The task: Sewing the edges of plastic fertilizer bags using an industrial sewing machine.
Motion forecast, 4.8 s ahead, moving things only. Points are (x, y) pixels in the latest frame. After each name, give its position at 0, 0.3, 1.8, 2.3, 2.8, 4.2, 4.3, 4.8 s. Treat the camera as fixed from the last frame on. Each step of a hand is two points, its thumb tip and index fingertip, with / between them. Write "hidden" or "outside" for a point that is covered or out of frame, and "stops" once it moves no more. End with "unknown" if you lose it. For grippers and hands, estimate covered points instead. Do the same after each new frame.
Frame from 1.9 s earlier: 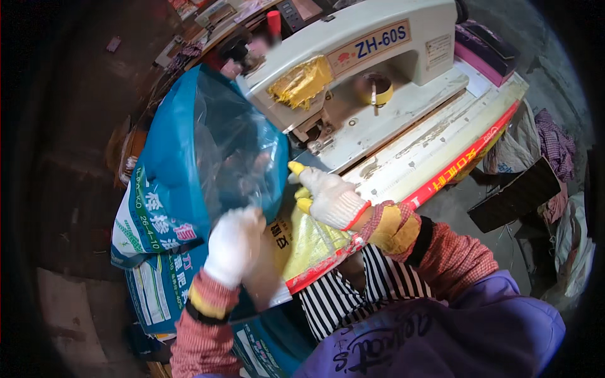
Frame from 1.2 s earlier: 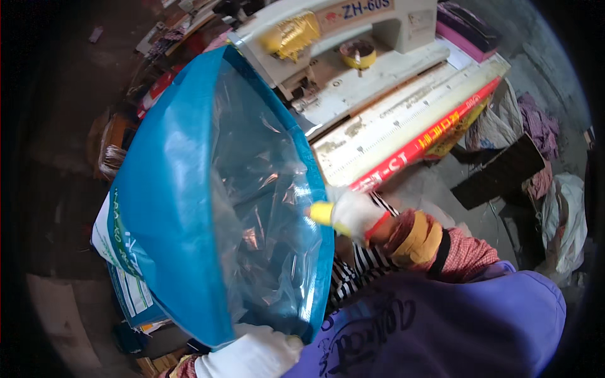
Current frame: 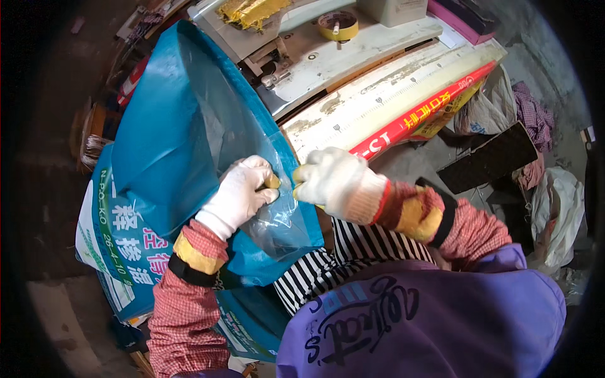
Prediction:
teal fertilizer bag with clear liner: (175, 180) (167, 187) (181, 184) (184, 188) (185, 187) (170, 174) (171, 169) (165, 168)
left hand: (275, 192)/(271, 184) (280, 190)/(273, 176) (277, 182)/(268, 176) (277, 174)/(267, 169) (278, 176)/(269, 167) (279, 176)/(281, 167) (281, 182)/(283, 172) (250, 133)/(264, 114)
right hand: (316, 192)/(312, 190) (309, 185)/(302, 184) (300, 150)/(299, 144) (312, 157)/(307, 153) (305, 171)/(293, 175) (294, 153)/(296, 158) (292, 154)/(299, 160) (265, 156)/(277, 158)

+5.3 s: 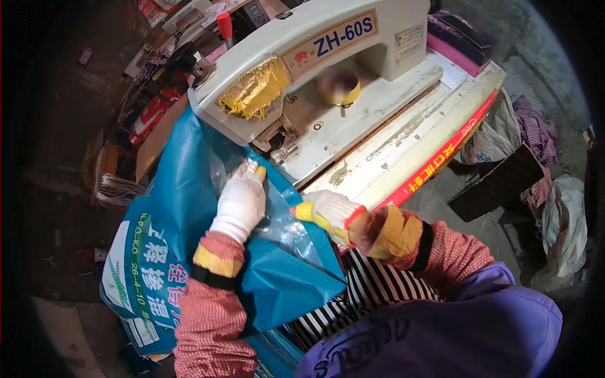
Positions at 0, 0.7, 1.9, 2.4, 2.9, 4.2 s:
teal fertilizer bag with clear liner: (194, 236) (179, 226) (184, 198) (158, 183) (161, 193) (203, 303)
left hand: (258, 189)/(260, 171) (239, 166)/(240, 162) (301, 266)/(295, 264) (246, 173)/(243, 174) (149, 276)/(151, 270) (140, 329)/(128, 318)
right hand: (292, 211)/(297, 213) (275, 204)/(288, 204) (278, 190)/(293, 193) (272, 194)/(275, 203) (256, 184)/(245, 167) (209, 237)/(168, 201)

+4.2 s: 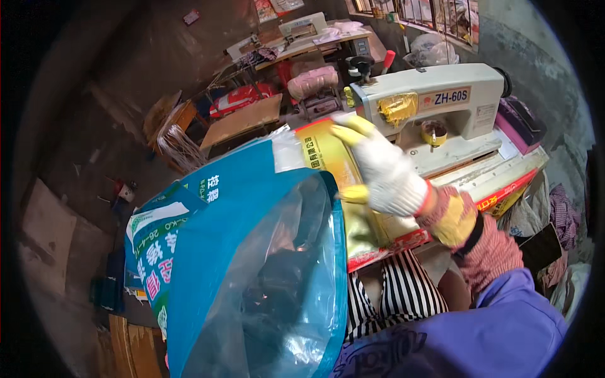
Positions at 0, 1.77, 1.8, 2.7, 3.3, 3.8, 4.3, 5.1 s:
teal fertilizer bag with clear liner: (236, 269) (254, 294) (252, 295) (242, 313) (198, 368) (258, 359) (256, 349) (282, 336)
teal fertilizer bag with clear liner: (222, 175) (222, 175) (222, 175) (222, 175) (222, 175) (222, 175) (222, 175) (224, 223)
left hand: (156, 268)/(149, 253) outside/(238, 375) outside/(240, 375) outside/(273, 374) outside outside (263, 370)/(259, 375) (274, 240)/(272, 239)
right hand: (341, 195)/(328, 151) (282, 296)/(275, 290) (281, 293)/(274, 287) (336, 238)/(324, 212) (242, 300)/(234, 298) (283, 285)/(281, 281) (305, 312)/(302, 308) (292, 196)/(305, 201)

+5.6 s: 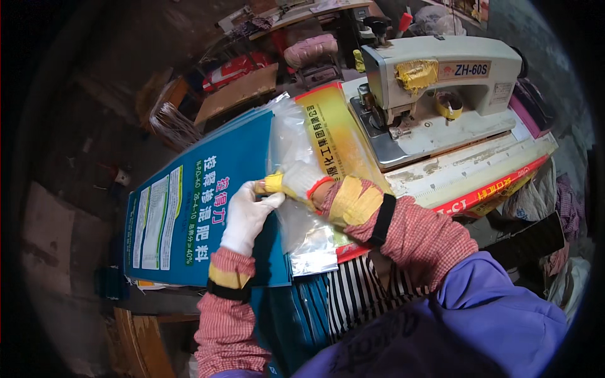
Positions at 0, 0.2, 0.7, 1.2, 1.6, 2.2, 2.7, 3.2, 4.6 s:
teal fertilizer bag with clear liner: (213, 208) (216, 203) (212, 217) (236, 232) (233, 243) (257, 217) (267, 228) (290, 242) (316, 191)
left hand: (280, 193)/(273, 192) (212, 187)/(219, 189) (150, 239)/(145, 240) (272, 158)/(274, 132) (230, 152)/(238, 136) (267, 29)/(265, 28) (287, 43)/(284, 41) (319, 84)/(317, 81) (346, 90)/(348, 83)
right hand: (265, 184)/(283, 185) (298, 185)/(311, 184) (268, 127)/(266, 134) (248, 179)/(242, 173) (247, 201)/(254, 197) (331, 275)/(326, 270) (353, 217)/(347, 202) (366, 219)/(362, 214) (390, 158)/(381, 153)

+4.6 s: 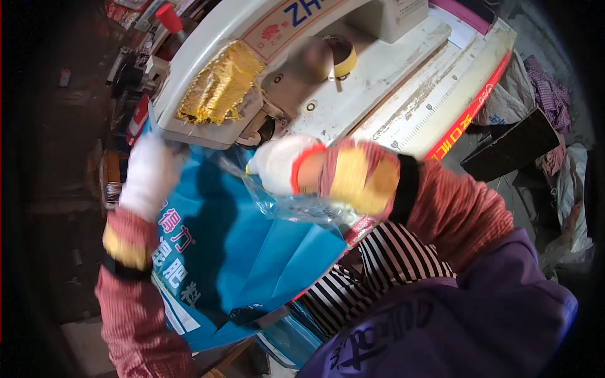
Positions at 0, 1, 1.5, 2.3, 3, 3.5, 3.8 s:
teal fertilizer bag with clear liner: (236, 246) (200, 257) (225, 261) (202, 266) (193, 251) (174, 214) (194, 274)
left hand: (183, 147)/(181, 134) outside (344, 376)/(324, 369) (309, 364)/(296, 359) (228, 376)/(210, 371) (301, 333)/(261, 323) (346, 367)/(337, 368)
right hand: (277, 181)/(269, 174) (262, 191)/(261, 184) (330, 290)/(323, 280) (262, 198)/(266, 183) (260, 210)/(260, 187) (243, 195)/(253, 200) (253, 190)/(262, 199)

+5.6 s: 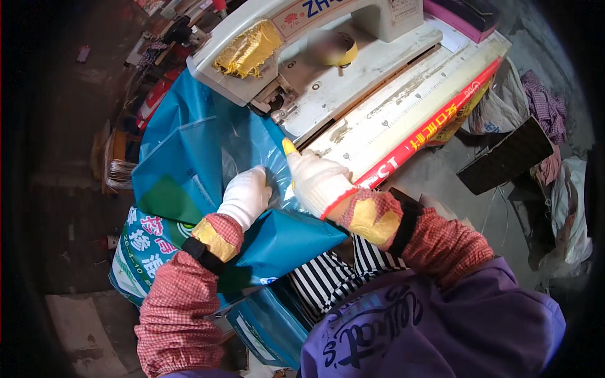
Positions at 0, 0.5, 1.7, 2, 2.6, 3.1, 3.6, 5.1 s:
teal fertilizer bag with clear liner: (203, 198) (205, 197) (204, 195) (204, 190) (205, 184) (157, 153) (141, 171) (201, 289)
left hand: (266, 188)/(258, 181) (250, 193)/(248, 194) (226, 194)/(225, 193) (257, 177)/(250, 171) (315, 248)/(300, 241) (251, 150)/(249, 149) (86, 271)/(73, 259) (178, 317)/(168, 309)
right hand: (303, 174)/(305, 158) (311, 169)/(302, 147) (282, 172)/(277, 171) (286, 142)/(291, 118) (309, 184)/(312, 191) (265, 165)/(269, 172) (233, 175)/(226, 172) (185, 189)/(180, 167)

